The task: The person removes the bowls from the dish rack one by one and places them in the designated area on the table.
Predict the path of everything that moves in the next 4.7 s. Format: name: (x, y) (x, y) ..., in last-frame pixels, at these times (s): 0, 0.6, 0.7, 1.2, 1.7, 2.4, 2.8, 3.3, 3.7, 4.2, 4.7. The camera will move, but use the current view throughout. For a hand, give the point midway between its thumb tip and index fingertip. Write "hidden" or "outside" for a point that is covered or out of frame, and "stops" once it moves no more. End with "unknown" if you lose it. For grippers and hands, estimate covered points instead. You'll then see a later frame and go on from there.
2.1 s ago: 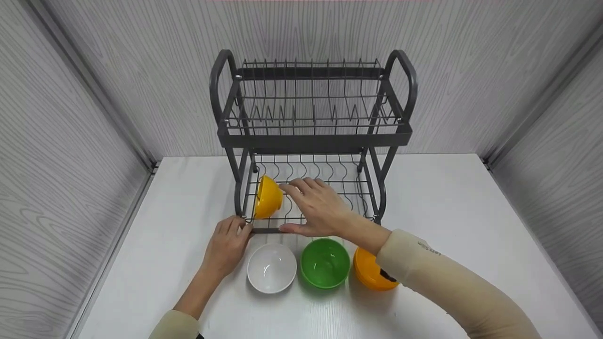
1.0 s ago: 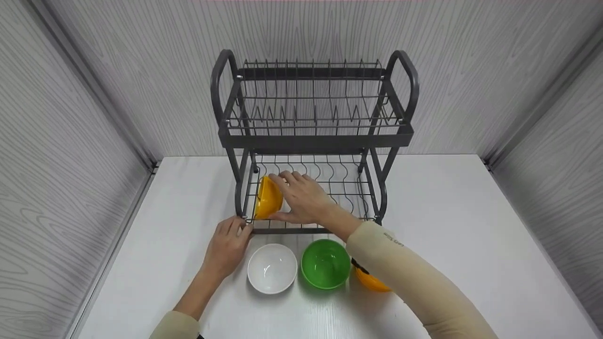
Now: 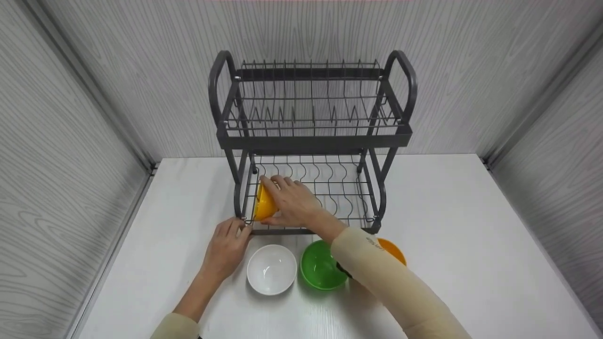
orange bowl: (266, 201) (266, 201) (265, 200) (265, 201) (267, 200) (273, 199) (275, 198) (281, 196) (283, 197) (287, 197) (299, 201)
right hand: (257, 195) (259, 196) (259, 196) (259, 196) (260, 196) (266, 194) (270, 193) (275, 192) (277, 193) (282, 194) (293, 196)

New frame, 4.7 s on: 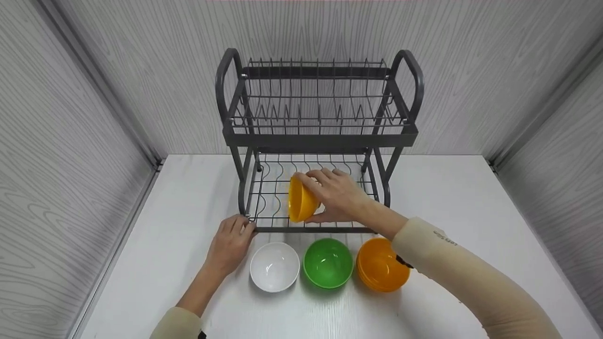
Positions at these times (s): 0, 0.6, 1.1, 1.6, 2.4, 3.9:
orange bowl: (302, 199) (315, 201) (323, 208) (329, 214) (336, 224) (343, 232)
left hand: (251, 224) (251, 225) (262, 226) (283, 232) (314, 242) (323, 249)
right hand: (297, 194) (312, 197) (321, 204) (330, 212) (336, 221) (350, 228)

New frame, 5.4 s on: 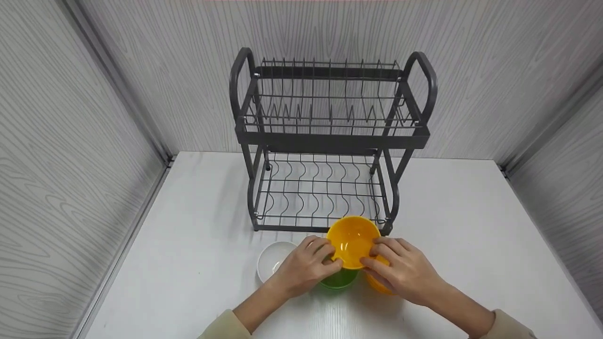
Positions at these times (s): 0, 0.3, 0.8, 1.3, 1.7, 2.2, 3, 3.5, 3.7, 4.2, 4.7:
orange bowl: (353, 242) (355, 243) (358, 245) (362, 246) (369, 246) (380, 249) (392, 256) (394, 262) stops
left hand: (332, 256) (333, 255) (334, 254) (337, 255) (334, 250) (305, 237) (278, 226) (273, 223) stops
right hand: (358, 260) (360, 261) (361, 263) (364, 267) (371, 269) (383, 271) (396, 278) (398, 285) stops

